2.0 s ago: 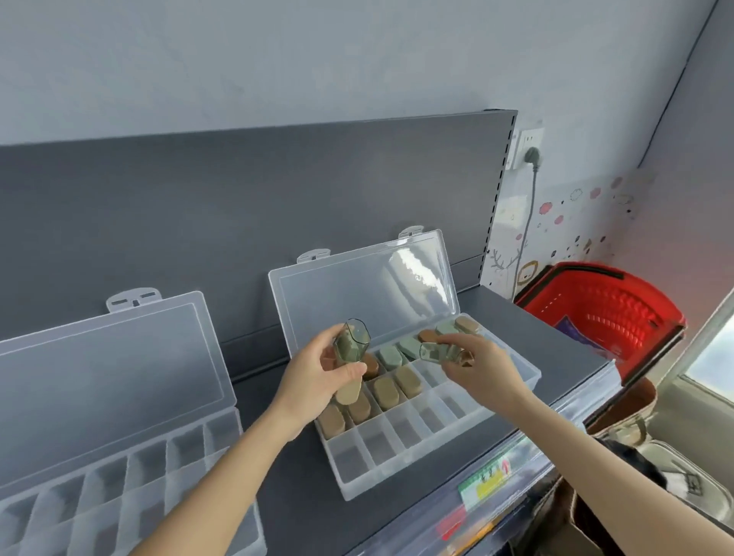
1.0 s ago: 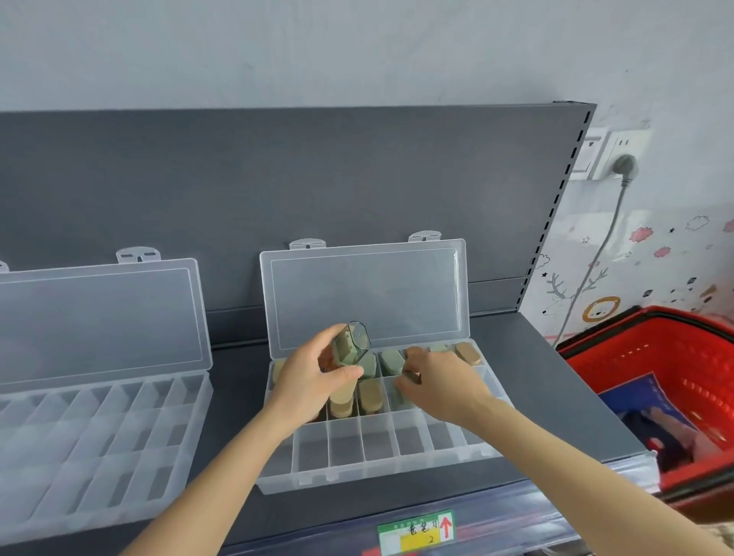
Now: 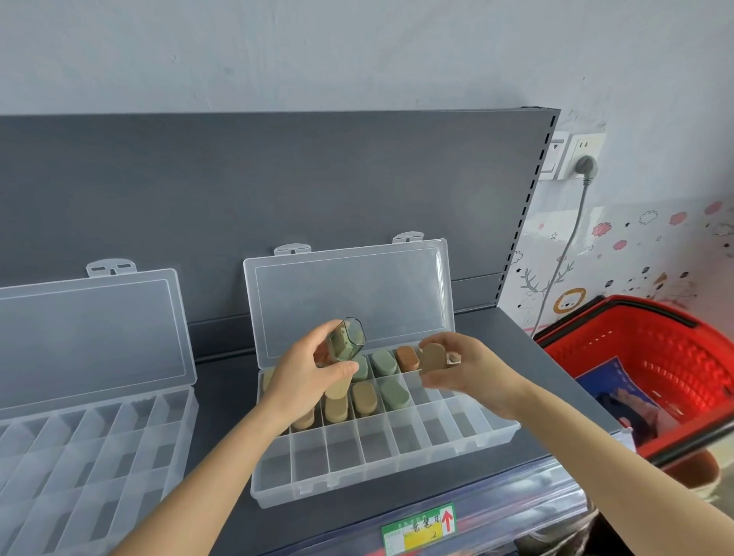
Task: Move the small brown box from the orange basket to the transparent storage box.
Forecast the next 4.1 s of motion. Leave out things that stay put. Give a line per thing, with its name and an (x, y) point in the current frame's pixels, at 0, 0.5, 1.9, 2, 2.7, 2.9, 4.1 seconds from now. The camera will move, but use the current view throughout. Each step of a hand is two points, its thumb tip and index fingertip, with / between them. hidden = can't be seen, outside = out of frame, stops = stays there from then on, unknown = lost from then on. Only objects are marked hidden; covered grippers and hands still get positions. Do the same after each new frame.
small tan-lidded box: (434, 358) (426, 367) (420, 389) stops
small green-lidded box: (346, 338) (342, 345) (367, 341) (371, 344) (448, 340) (457, 353) (447, 384)
small beige-lidded box: (337, 386) (334, 393) hidden hidden (366, 361) (362, 352) (370, 354)
left hand: (355, 360)/(340, 316) (351, 367)/(335, 323) (375, 365)/(369, 321) (378, 369)/(371, 320) (370, 332)/(374, 326) (368, 324)/(380, 332) (392, 379)/(379, 349)
right hand: (424, 383)/(417, 356) (422, 376)/(421, 366) (365, 343)/(368, 318) (376, 345)/(379, 328) (445, 351)/(445, 335) (454, 359)/(445, 327) (429, 370)/(427, 333)

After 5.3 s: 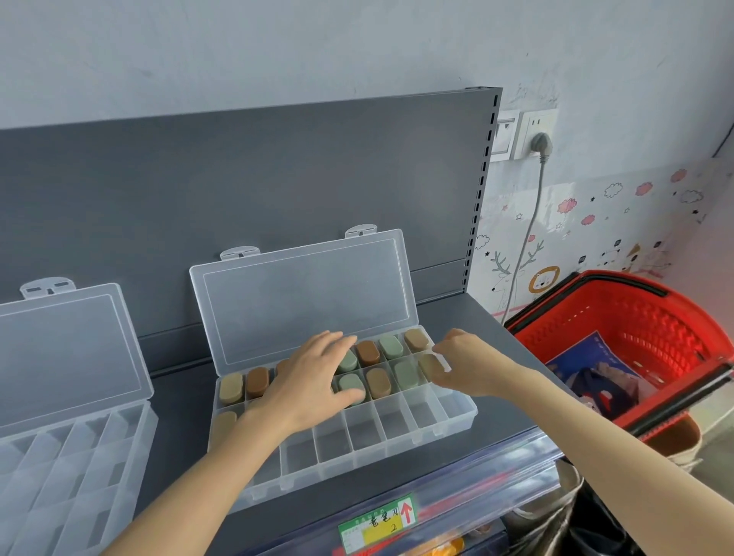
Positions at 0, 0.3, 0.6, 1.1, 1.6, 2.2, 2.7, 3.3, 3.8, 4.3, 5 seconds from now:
left hand: (366, 385)/(357, 326) (350, 383)/(337, 322) (284, 401)/(267, 344) (2, 529)/outside outside outside outside outside outside outside outside
right hand: (428, 358)/(440, 366) (407, 365)/(401, 332) (335, 378)/(324, 348) (92, 464)/(85, 415) outside outside outside outside outside outside outside

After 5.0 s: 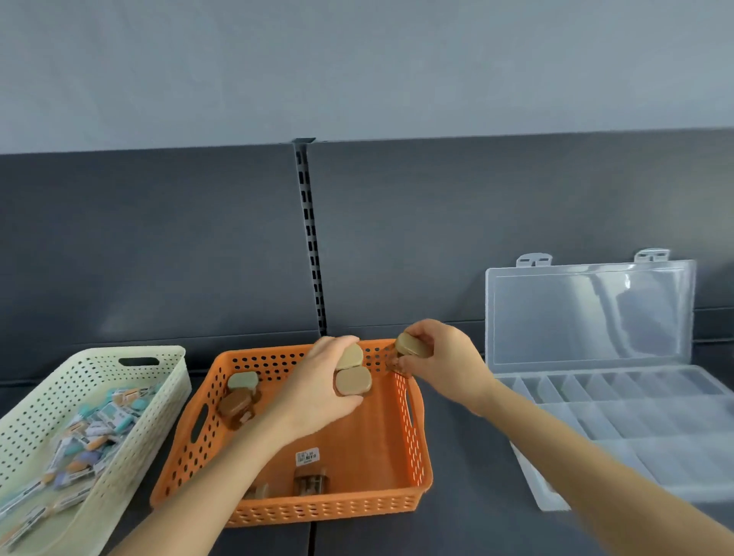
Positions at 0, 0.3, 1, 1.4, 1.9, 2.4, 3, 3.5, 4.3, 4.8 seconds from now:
small beige-lidded box: (409, 347) (511, 347) outside outside outside outside stops
small tan-lidded box: (353, 381) (446, 372) outside outside outside outside outside outside outside outside
small beige-lidded box: (349, 357) (440, 348) (733, 374) outside outside outside outside outside outside outside
left hand: (366, 389)/(361, 331) (463, 391)/(452, 326) outside outside outside outside outside outside outside outside
right hand: (397, 359)/(401, 338) (498, 357)/(495, 337) outside outside outside outside outside outside outside outside

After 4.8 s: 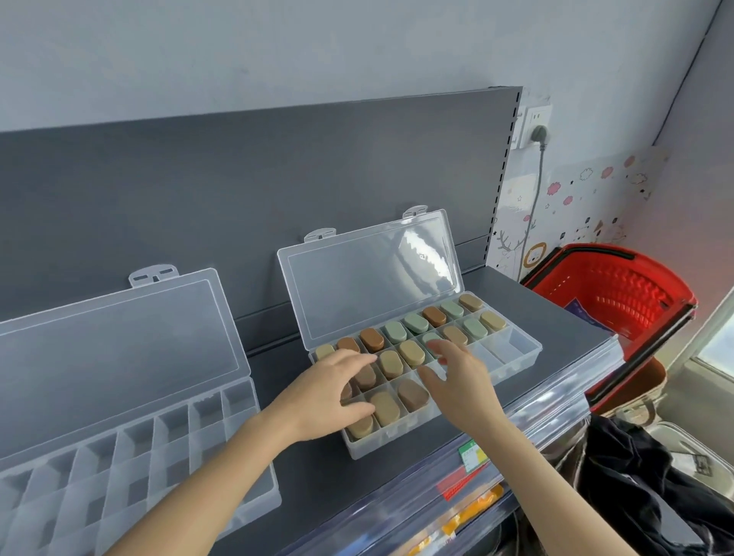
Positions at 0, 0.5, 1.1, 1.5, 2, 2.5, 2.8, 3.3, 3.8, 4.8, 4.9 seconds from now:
left hand: (378, 400)/(383, 347) (289, 407)/(271, 351) outside outside outside outside outside outside outside outside outside
right hand: (419, 358)/(423, 332) (330, 386)/(327, 365) outside/(19, 489) outside outside outside outside outside outside outside outside

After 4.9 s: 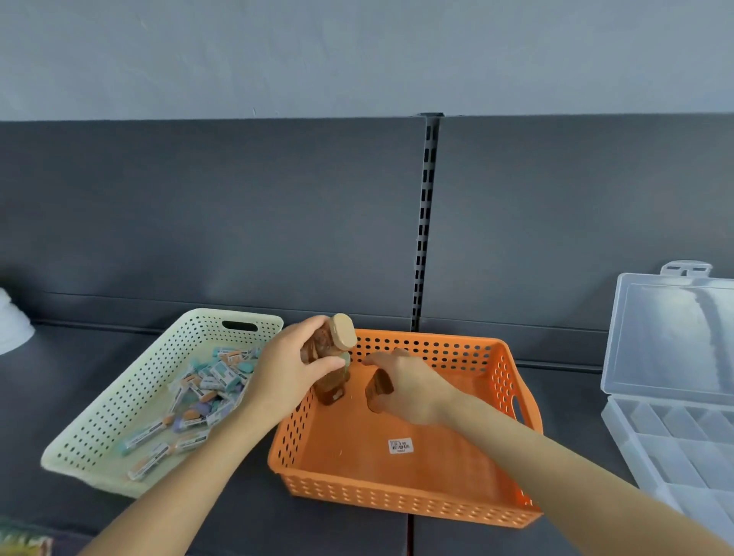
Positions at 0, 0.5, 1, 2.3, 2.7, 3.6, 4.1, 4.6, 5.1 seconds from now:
small brown box: (380, 389) (381, 393) (382, 398) (592, 396) outside outside outside outside outside
small tan-lidded brown box: (336, 335) (308, 331) (327, 336) (548, 358) outside outside outside outside outside
small brown box: (312, 350) (290, 350) (307, 354) (493, 367) outside outside outside outside outside
small brown box: (330, 389) (329, 390) hidden hidden (420, 423) stops
left hand: (342, 357)/(330, 311) (321, 354)/(309, 313) (339, 361)/(330, 318) (527, 386)/(521, 337) outside outside outside outside outside
right hand: (377, 396)/(362, 354) (341, 398)/(327, 362) (383, 407)/(382, 380) (571, 379)/(567, 372) outside outside outside outside outside

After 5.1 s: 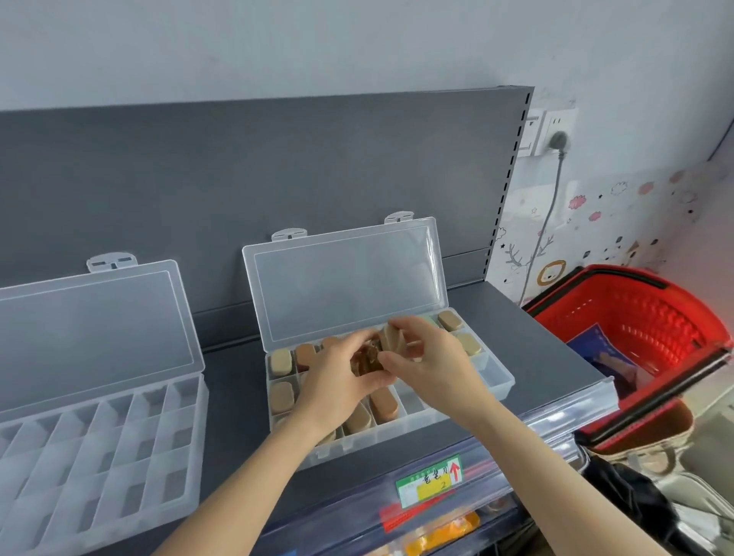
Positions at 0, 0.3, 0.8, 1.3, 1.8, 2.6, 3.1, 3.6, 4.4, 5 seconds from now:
small tan-lidded brown box: (391, 340) (447, 344) (443, 381) (438, 381) (438, 381) (438, 381) (438, 381) hidden hidden hidden
small brown box: (366, 359) (373, 356) (409, 360) (411, 390) (412, 388) (412, 388) (412, 388) hidden hidden hidden
left hand: (400, 372)/(395, 331) (400, 357)/(394, 340) (427, 370)/(422, 336) (432, 397)/(427, 355) (366, 383)/(360, 344) (346, 378)/(336, 338) (224, 444)/(203, 395) outside outside outside
right hand: (381, 349)/(384, 319) (447, 353)/(443, 323) (435, 383)/(434, 362) (454, 369)/(448, 348) (461, 370)/(450, 348) (426, 348)/(430, 330) (275, 409)/(275, 369) outside outside outside

